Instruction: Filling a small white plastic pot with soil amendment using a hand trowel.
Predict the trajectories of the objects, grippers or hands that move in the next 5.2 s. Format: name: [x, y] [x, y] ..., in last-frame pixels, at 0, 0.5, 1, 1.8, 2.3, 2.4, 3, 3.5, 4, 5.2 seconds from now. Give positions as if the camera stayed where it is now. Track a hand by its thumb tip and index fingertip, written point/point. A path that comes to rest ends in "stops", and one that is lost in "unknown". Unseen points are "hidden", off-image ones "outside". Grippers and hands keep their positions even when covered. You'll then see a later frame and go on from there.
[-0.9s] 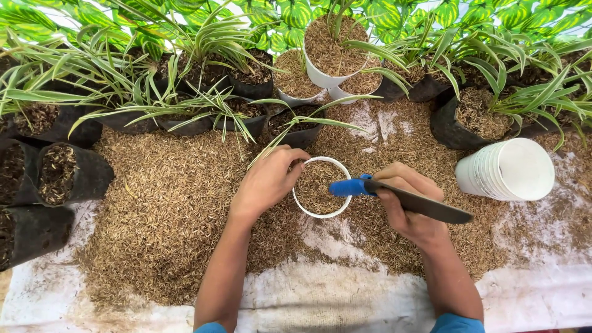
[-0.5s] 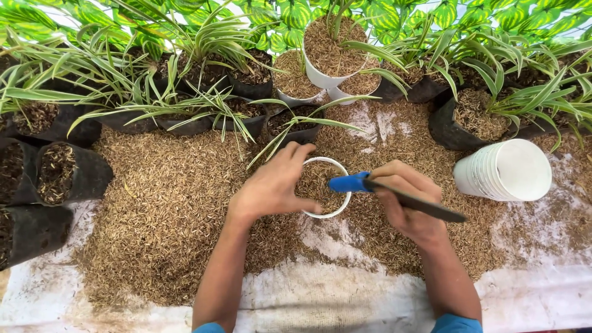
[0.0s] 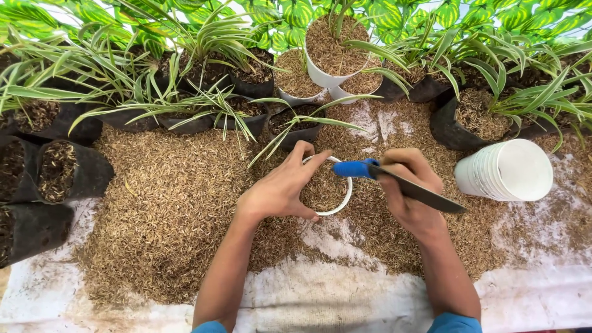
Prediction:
hand trowel with blue handle: [388, 177] [382, 175] [384, 177] [366, 182] [363, 200] [362, 203] [395, 208] [435, 159] [377, 139] [402, 137]
right hand: [379, 173]/[377, 177] [368, 171]/[367, 179] [371, 173]/[370, 176] [353, 176]/[353, 176] [353, 195]/[347, 189] [354, 197]/[346, 194] [382, 210]/[375, 204] [432, 174]/[421, 155] [391, 159]/[387, 143] [415, 151]/[406, 135]

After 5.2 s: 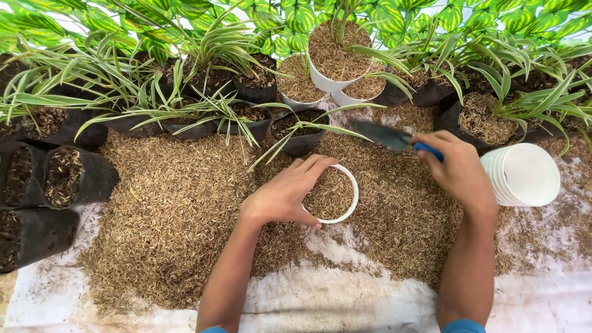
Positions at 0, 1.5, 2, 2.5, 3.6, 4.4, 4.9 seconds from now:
hand trowel with blue handle: [405, 142] [445, 158] [447, 145] [435, 173] [410, 159] [399, 159] [435, 175]
right hand: [418, 155]/[410, 139] [452, 171]/[451, 166] [448, 156]/[454, 156] [437, 179]/[441, 177] [415, 171]/[414, 162] [410, 170]/[401, 158] [447, 186]/[440, 176]

